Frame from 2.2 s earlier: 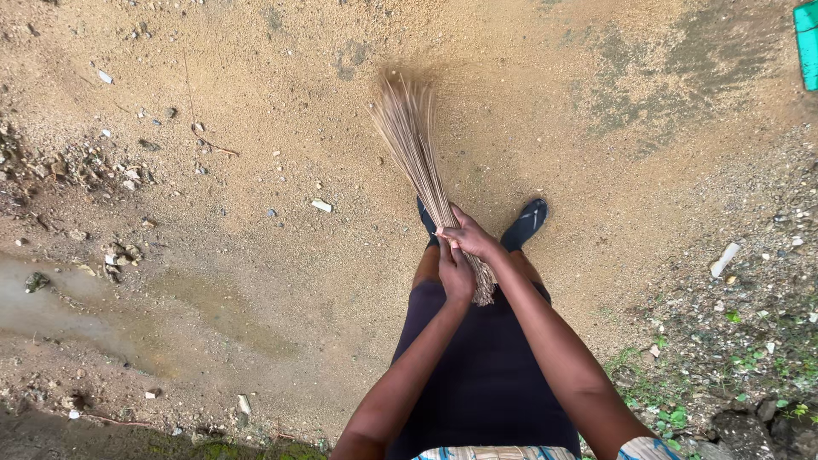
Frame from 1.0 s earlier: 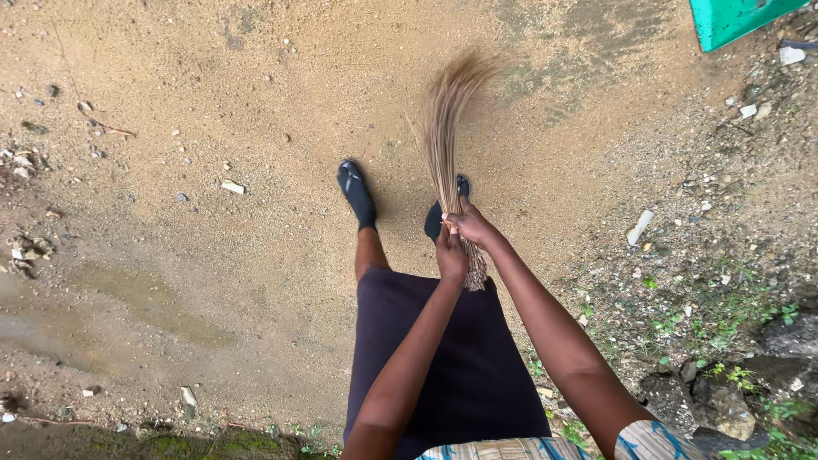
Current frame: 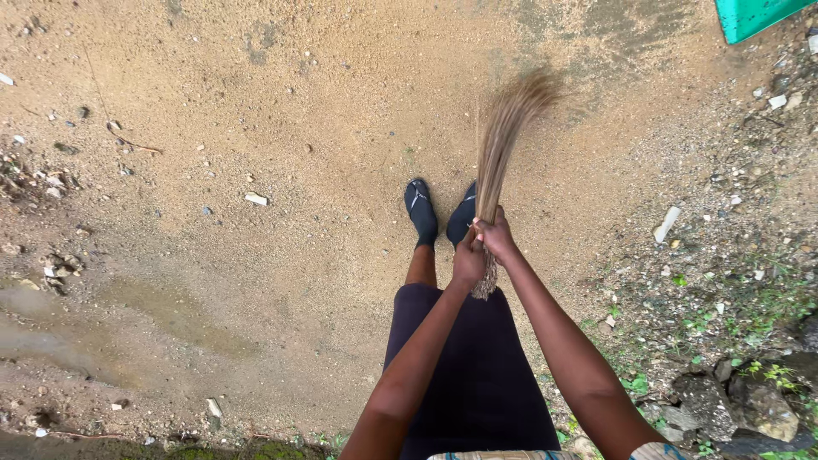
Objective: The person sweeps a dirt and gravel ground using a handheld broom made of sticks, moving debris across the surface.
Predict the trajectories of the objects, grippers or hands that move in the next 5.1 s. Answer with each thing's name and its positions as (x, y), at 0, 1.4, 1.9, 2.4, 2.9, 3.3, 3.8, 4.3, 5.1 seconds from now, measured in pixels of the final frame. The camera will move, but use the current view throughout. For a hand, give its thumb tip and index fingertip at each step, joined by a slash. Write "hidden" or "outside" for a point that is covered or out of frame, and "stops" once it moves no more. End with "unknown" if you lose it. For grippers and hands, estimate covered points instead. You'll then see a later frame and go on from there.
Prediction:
stick broom: (489, 181) (539, 193) (553, 196) (596, 190) (534, 197) (600, 194) (516, 210) (686, 188) (523, 214)
left hand: (479, 230)/(476, 218) (544, 263)/(533, 257) (565, 282)/(547, 267) (586, 245)/(570, 236) (546, 286)/(523, 267) (580, 247)/(565, 233) (553, 275)/(530, 266) (675, 263)/(649, 241) (559, 275)/(537, 264)
right hand: (476, 219)/(484, 207) (539, 247)/(542, 223) (554, 257)/(567, 223) (576, 228)/(580, 215) (529, 257)/(543, 225) (575, 224)/(579, 215) (526, 253)/(531, 226) (656, 236)/(665, 215) (532, 256)/(533, 226)

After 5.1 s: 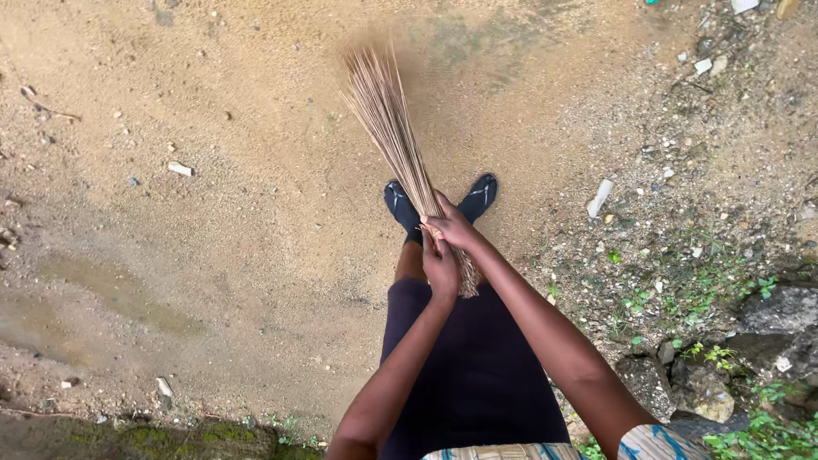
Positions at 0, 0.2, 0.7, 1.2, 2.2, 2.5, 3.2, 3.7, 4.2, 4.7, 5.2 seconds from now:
stick broom: (412, 174) (430, 165) (432, 193) (391, 219) (348, 215) (331, 203) (292, 218) (340, 174) (332, 169) (249, 164) (252, 167)
left hand: (439, 235)/(424, 225) (446, 255)/(431, 240) (428, 242)/(424, 231) (418, 272)/(397, 259) (381, 246)/(379, 238) (363, 270)/(356, 254) (304, 252)/(312, 243) (353, 236)/(351, 220) (340, 199)/(351, 193) (288, 226)/(280, 214) (256, 207)/(262, 202)
right hand: (425, 219)/(432, 190) (437, 228)/(449, 195) (420, 225)/(424, 220) (410, 259)/(409, 235) (361, 252)/(371, 216) (342, 253)/(351, 221) (299, 247)/(311, 227) (335, 222)/(345, 206) (327, 197)/(330, 201) (281, 212)/(289, 174) (255, 197)/(271, 187)

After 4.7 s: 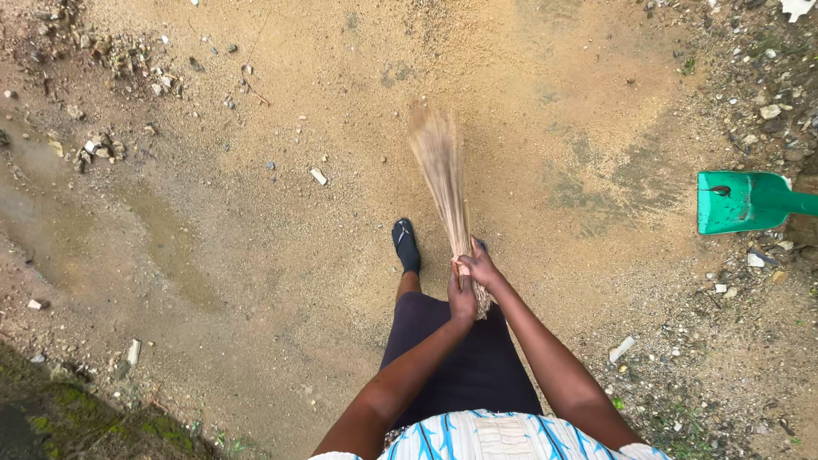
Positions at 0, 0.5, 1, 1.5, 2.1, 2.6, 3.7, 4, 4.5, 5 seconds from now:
stick broom: (454, 215) (440, 214) (393, 193) (476, 186) (422, 164) (489, 160) (427, 123) (435, 129) (380, 103) (467, 89)
left hand: (466, 270)/(454, 257) (434, 243)/(430, 240) (409, 244)/(404, 235) (465, 218)/(459, 218) (436, 201)/(433, 199) (473, 198)/(467, 194) (409, 172)/(413, 167) (426, 160)/(423, 165) (400, 149)/(391, 141) (460, 135)/(453, 136)
right hand: (459, 257)/(469, 233) (429, 235)/(437, 232) (397, 232)/(400, 212) (457, 206)/(465, 204) (430, 201)/(444, 181) (469, 183)/(476, 179) (409, 158)/(423, 145) (419, 140)/(419, 146) (391, 145)/(406, 125) (454, 120)/(478, 117)

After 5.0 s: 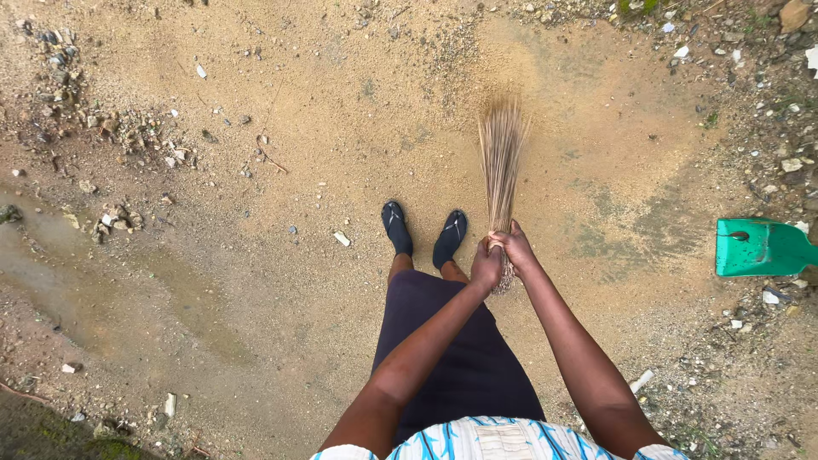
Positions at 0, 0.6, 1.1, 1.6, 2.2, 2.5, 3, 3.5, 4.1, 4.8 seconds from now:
stick broom: (501, 195) (424, 184) (445, 173) (436, 162) (462, 148) (507, 153) (428, 134) (455, 115) (428, 105) (507, 96)
left hand: (497, 245)/(488, 238) (434, 226)/(430, 222) (437, 240)/(433, 228) (437, 205)/(437, 205) (467, 220)/(459, 212) (496, 191)/(493, 193) (436, 183)/(439, 185) (445, 178)/(447, 172) (436, 153)/(441, 156) (484, 157)/(476, 150)
right hand: (492, 233)/(511, 218) (421, 221)/(442, 197) (434, 227)/(446, 205) (426, 196)/(436, 180) (460, 202)/(476, 172) (487, 183)/(504, 177) (429, 180)/(448, 149) (445, 171)/(470, 149) (432, 153)/(445, 121) (485, 142)/(503, 131)

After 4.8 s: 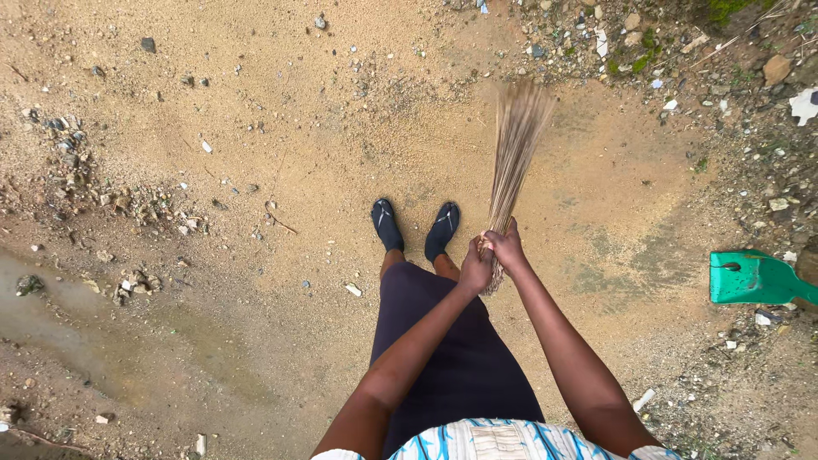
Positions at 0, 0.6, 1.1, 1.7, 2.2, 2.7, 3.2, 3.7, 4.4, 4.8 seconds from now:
stick broom: (506, 188) (421, 179) (456, 184) (383, 168) (476, 143) (448, 140) (421, 126) (433, 129) (429, 122) (493, 118)
left hand: (488, 248)/(480, 237) (443, 229)/(437, 233) (444, 243)/(440, 236) (396, 215)/(398, 214) (468, 220)/(466, 217) (455, 186)/(457, 191) (428, 207)/(424, 199) (416, 169)/(419, 178) (434, 188)/(434, 180) (477, 151)/(475, 161)
right hand: (488, 232)/(504, 216) (434, 226)/(449, 197) (441, 228)/(451, 212) (391, 211)/(407, 179) (465, 203)/(486, 177) (445, 183)/(457, 161) (424, 195)/(446, 161) (410, 161)/(421, 150) (430, 179)/(444, 152) (471, 150)/(492, 145)

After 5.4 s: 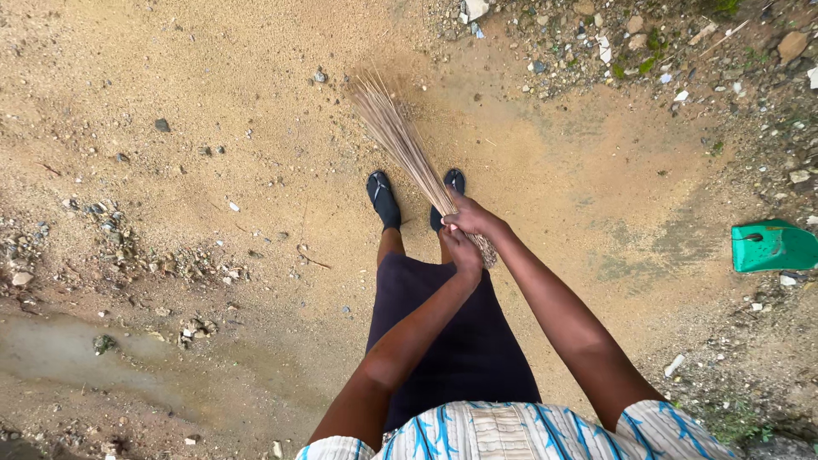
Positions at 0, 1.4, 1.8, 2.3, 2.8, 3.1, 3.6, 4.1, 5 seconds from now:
stick broom: (423, 172) (415, 153) (473, 179) (398, 179) (420, 175) (438, 182) (350, 189) (444, 204) (363, 217)
left hand: (452, 225)/(453, 220) (411, 225)/(413, 218) (459, 213)/(459, 215) (407, 229)/(411, 227) (419, 245)/(420, 237) (423, 225)/(423, 227) (372, 243)/(371, 239) (428, 268)/(423, 257) (392, 269)/(382, 263)
right hand: (446, 223)/(452, 187) (408, 213)/(428, 182) (453, 211)/(468, 206) (405, 227)/(411, 202) (418, 232)/(435, 199) (420, 219)/(433, 211) (369, 237)/(381, 206) (431, 255)/(443, 235) (386, 258)/(397, 225)

